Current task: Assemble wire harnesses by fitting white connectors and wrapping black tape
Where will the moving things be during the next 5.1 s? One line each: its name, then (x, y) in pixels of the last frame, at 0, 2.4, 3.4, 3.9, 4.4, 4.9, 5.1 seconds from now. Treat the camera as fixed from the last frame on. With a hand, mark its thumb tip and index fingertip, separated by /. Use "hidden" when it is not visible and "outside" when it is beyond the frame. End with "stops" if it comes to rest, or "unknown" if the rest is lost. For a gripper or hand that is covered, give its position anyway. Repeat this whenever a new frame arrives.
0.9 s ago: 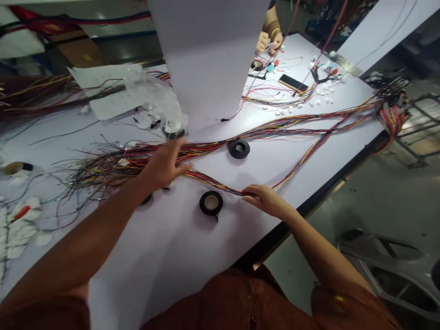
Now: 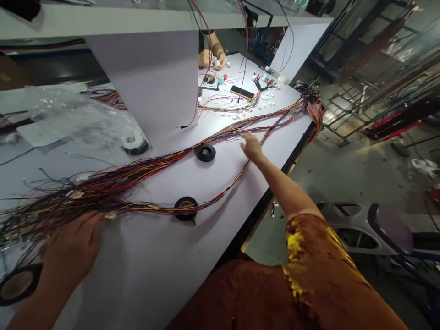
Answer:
multicoloured wire harness with white connector: hidden (194, 241) (213, 224) (201, 228) (192, 231) (205, 221) (206, 221)
multicoloured wire harness with white connector: (223, 193) (197, 199) stops
left hand: (102, 228)/(105, 204) outside outside outside/(127, 310) (155, 292)/(161, 269) (170, 264)/(166, 253) (174, 255)/(169, 244)
right hand: (242, 145)/(239, 140) (57, 165)/(58, 178) (213, 197)/(211, 194) (185, 248)/(176, 245) (171, 250)/(172, 252) (162, 224)/(175, 218) (161, 230)/(171, 222)

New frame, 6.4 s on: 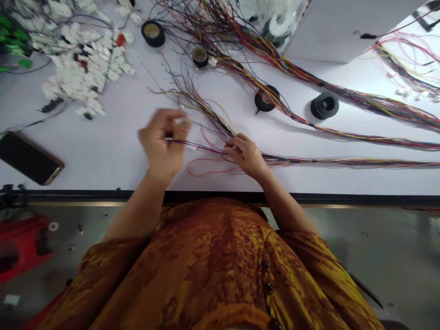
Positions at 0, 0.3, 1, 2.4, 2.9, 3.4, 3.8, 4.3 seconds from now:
multicoloured wire harness with white connector: (254, 157) (264, 158) (265, 160) (271, 167) (275, 168) (274, 162) (274, 161) (271, 153)
left hand: (186, 121)/(186, 116) (201, 131)/(183, 111) (219, 154)/(217, 153) (146, 164)/(151, 164) (186, 175)/(183, 159) (201, 161)/(204, 155) (198, 162)/(199, 157) (200, 160)/(198, 156)
right hand: (224, 149)/(226, 152) (274, 115)/(251, 126) (236, 142)/(239, 147) (262, 110)/(263, 105) (206, 159)/(206, 162) (164, 179)/(166, 170) (268, 152)/(264, 148) (245, 142)/(250, 141)

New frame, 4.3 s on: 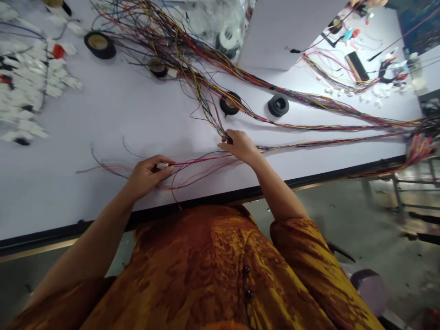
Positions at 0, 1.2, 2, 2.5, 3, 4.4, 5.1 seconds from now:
multicoloured wire harness with white connector: (244, 151) (235, 149) (239, 153) (243, 155) (243, 155) (234, 158) (222, 160)
left hand: (176, 170)/(174, 166) (172, 154)/(174, 150) unknown
right hand: (219, 145)/(223, 143) (221, 126)/(218, 130) (243, 157)/(239, 157) (248, 154)/(246, 156) (248, 152)/(245, 155) (231, 155)/(231, 158) (210, 162)/(210, 162)

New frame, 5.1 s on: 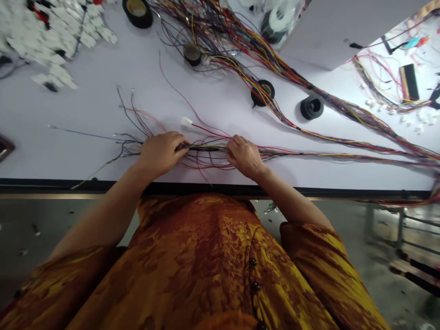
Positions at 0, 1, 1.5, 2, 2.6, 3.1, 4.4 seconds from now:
multicoloured wire harness with white connector: (241, 151) (244, 149) (239, 159) (234, 154) (241, 160) (239, 165) (236, 161)
left hand: (187, 150)/(189, 146) (154, 136)/(159, 133) (196, 134)/(198, 146) (84, 147)/(96, 141) (206, 148)/(206, 137) (159, 156)/(163, 160) (191, 126)/(191, 129)
right hand: (227, 151)/(227, 151) (288, 101)/(281, 119) (239, 131)/(238, 140) (213, 144)/(215, 151) (223, 135)/(226, 141) (211, 139)/(209, 142) (201, 137)/(203, 141)

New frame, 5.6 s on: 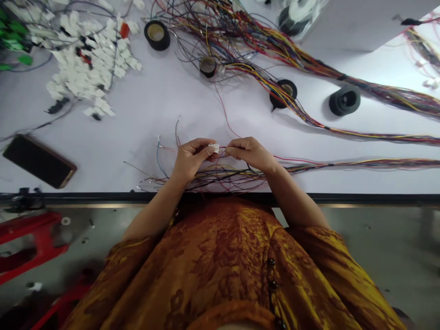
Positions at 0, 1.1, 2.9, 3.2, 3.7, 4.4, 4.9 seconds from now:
multicoloured wire harness with white connector: (254, 174) (265, 173) (273, 159) (266, 164) (268, 167) (284, 168) (286, 166)
black tape roll with cardboard core: (283, 93) (283, 93) (306, 82) (252, 126) (236, 140) (252, 133) (258, 132)
left hand: (218, 147)/(216, 144) (219, 150)/(213, 151) (218, 126)/(219, 124) (221, 131)/(222, 129) (228, 132)/(226, 130) (240, 148)/(235, 138) (244, 140)/(232, 134)
right hand: (227, 150)/(227, 157) (223, 154)/(224, 161) (309, 77)/(315, 56) (251, 119)/(249, 108) (229, 159)/(229, 153) (246, 136)/(248, 127) (249, 161)/(253, 144)

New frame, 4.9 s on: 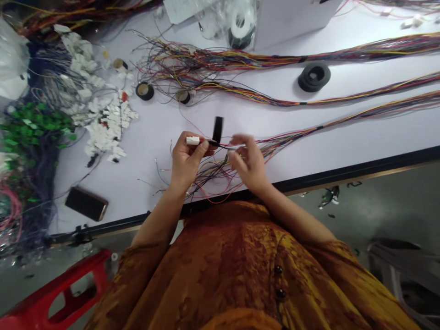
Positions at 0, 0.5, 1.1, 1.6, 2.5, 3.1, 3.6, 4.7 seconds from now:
multicoloured wire harness with white connector: (258, 152) (258, 152) (261, 154) (259, 157) (255, 148) (248, 144) (257, 147) (250, 147)
black tape roll with cardboard core: (218, 131) (215, 157) (219, 162) (238, 136) (251, 123) (259, 114) stops
left hand: (210, 141)/(203, 139) (208, 132)/(204, 135) (220, 132)/(217, 137) (227, 148)/(227, 148) (223, 135)/(220, 139) (222, 132)/(221, 126) (197, 175)/(196, 178) (197, 172)/(194, 172)
right hand: (224, 157)/(224, 142) (223, 181)/(219, 162) (223, 178)/(228, 154) (235, 147)/(235, 136) (221, 156)/(223, 159) (223, 128)/(230, 135) (234, 105)/(236, 114) (218, 120)/(223, 122)

